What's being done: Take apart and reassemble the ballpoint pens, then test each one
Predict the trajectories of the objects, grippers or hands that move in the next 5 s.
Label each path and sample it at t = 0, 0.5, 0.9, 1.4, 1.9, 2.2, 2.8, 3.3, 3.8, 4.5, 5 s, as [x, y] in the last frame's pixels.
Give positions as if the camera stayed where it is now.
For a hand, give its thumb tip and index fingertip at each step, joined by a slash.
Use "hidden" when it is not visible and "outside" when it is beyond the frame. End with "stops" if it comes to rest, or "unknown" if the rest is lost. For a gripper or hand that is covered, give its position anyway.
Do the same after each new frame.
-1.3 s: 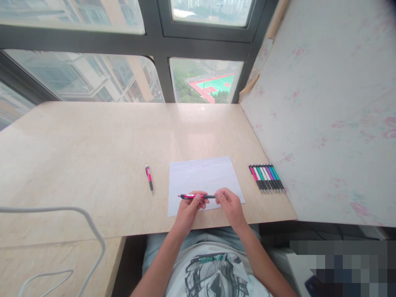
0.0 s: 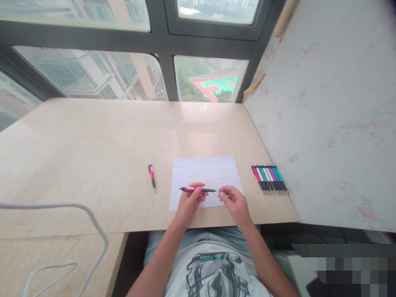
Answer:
silver cone pen tip: [219, 191] [227, 187] [206, 174] [197, 169] stops
black rubber grip sleeve: [209, 191] [209, 188] [205, 188] [202, 189] [201, 187] [216, 179] [203, 171] [200, 173] stops
black inner pen tube: hidden hidden hidden hidden hidden [200, 186] [201, 186] [202, 187] [202, 188] [204, 196] [205, 195]
left hand: [200, 188]/[204, 186] [200, 188]/[203, 187] [196, 187]/[199, 187] [192, 188]/[197, 188] [193, 188]/[195, 187] [193, 188]/[194, 186] [193, 188]/[194, 186] [193, 189]/[194, 187] [193, 189]/[195, 189] [198, 193]/[201, 194] [197, 190]/[200, 192]
right hand: [221, 194]/[219, 192] [228, 189]/[226, 187] [208, 175]/[204, 175] [197, 171]/[195, 168] [205, 185]/[204, 186] [219, 179]/[218, 179] [205, 174]/[202, 171] [202, 178]/[200, 171] [214, 182]/[210, 177] [209, 196]/[207, 206] [210, 195]/[209, 203]

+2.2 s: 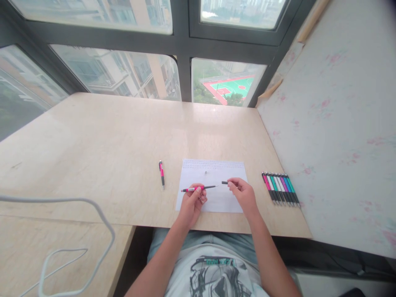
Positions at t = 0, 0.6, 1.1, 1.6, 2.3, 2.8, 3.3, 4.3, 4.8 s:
pink pen barrel with black clicker: [193, 190] [194, 190] [193, 190] [194, 191] [198, 194] [198, 192] [200, 191] stops
black rubber grip sleeve: [226, 182] [213, 173] [209, 175] stops
black inner pen tube: [209, 187] [210, 188] [211, 188] [211, 190] [213, 199] [214, 197] [216, 195] stops
left hand: [202, 189]/[203, 187] [202, 189]/[203, 188] [202, 190]/[203, 188] [202, 189]/[204, 190] [207, 194]/[209, 195] [206, 192]/[209, 194] [208, 191]/[210, 192] stops
right hand: [229, 183]/[227, 182] [214, 176]/[211, 173] [211, 180]/[209, 172] [223, 186]/[219, 180] [217, 198]/[215, 209] [219, 198]/[217, 205] [221, 197]/[220, 196] [224, 193]/[221, 195] [223, 194]/[221, 194]

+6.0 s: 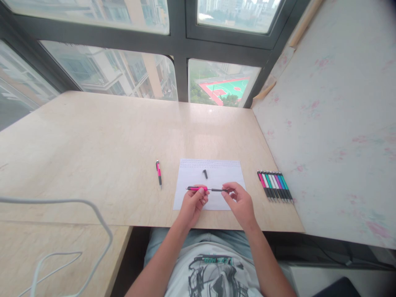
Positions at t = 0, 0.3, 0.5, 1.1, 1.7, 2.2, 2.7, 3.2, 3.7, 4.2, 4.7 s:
black inner pen tube: [217, 190] [227, 187] [225, 186] [217, 182] [209, 174] stops
small metal spring: hidden hidden hidden hidden hidden hidden hidden [225, 184] [218, 179] [216, 175] [216, 175]
right hand: [224, 193]/[223, 188] [234, 186]/[232, 187] [231, 185]/[229, 187] [222, 188]/[222, 190] [229, 180]/[219, 185] [221, 191]/[218, 192] [223, 190]/[220, 192] [228, 186]/[225, 185] [221, 180]/[218, 180] [225, 180]/[222, 180] [222, 175]/[221, 176]

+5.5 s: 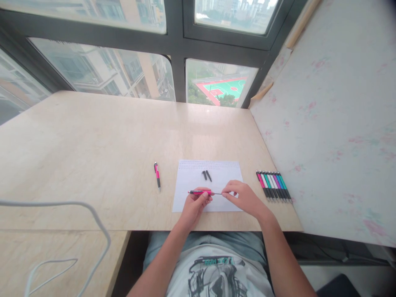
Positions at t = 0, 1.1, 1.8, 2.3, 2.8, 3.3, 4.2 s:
thin ink refill: [218, 194] [213, 181] stops
small white click mechanism piece: hidden hidden hidden [219, 189] [213, 174] hidden hidden
left hand: [208, 193]/[209, 192] [207, 192]/[206, 192] [211, 195]/[208, 195] [206, 192]/[205, 191] [207, 193]/[206, 193] [207, 194]/[207, 193] [214, 198]/[215, 195]
right hand: [224, 194]/[222, 198] [217, 190]/[215, 192] [214, 194]/[211, 196] [222, 188]/[220, 193] [217, 176]/[213, 177] [216, 188]/[213, 190] [214, 195]/[213, 198]

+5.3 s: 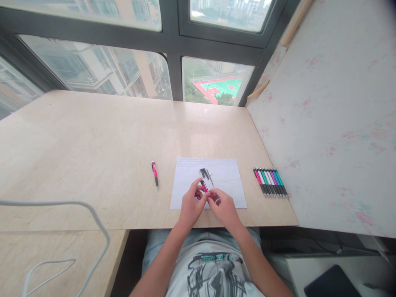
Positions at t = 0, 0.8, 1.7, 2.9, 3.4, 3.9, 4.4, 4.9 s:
pink pen barrel with black clicker: [205, 187] [217, 176] stops
left hand: [208, 194]/[203, 180] [205, 195]/[208, 189] [201, 194]/[202, 196] stops
right hand: [209, 197]/[206, 195] [224, 184]/[223, 186] [232, 187]/[230, 190] stops

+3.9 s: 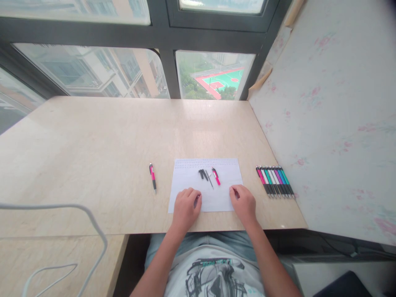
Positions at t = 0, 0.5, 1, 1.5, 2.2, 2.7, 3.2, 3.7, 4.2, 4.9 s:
pink pen barrel with black clicker: [217, 177] [217, 177] [217, 177] [217, 177] [217, 177] [216, 177] [203, 188] [198, 188] stops
small white click mechanism piece: [210, 174] [210, 174] [210, 174] [210, 174] [210, 174] [210, 174] [210, 173] [210, 172] [213, 180] [207, 191]
left hand: [199, 197]/[202, 198] [200, 197]/[201, 199] [199, 197]/[201, 199] [199, 197]/[201, 199] [198, 197]/[200, 200] [198, 197]/[201, 199] [205, 190]/[207, 192] [200, 189]/[205, 191] [199, 189]/[202, 186] [201, 191]/[203, 187]
right hand: [232, 189]/[230, 192] [232, 189]/[230, 192] [232, 189]/[230, 192] [232, 189]/[230, 192] [232, 189]/[230, 192] [220, 182]/[220, 183] [210, 196]/[208, 195] [213, 177]/[209, 173] [215, 181]/[213, 180] [209, 192]/[208, 192]

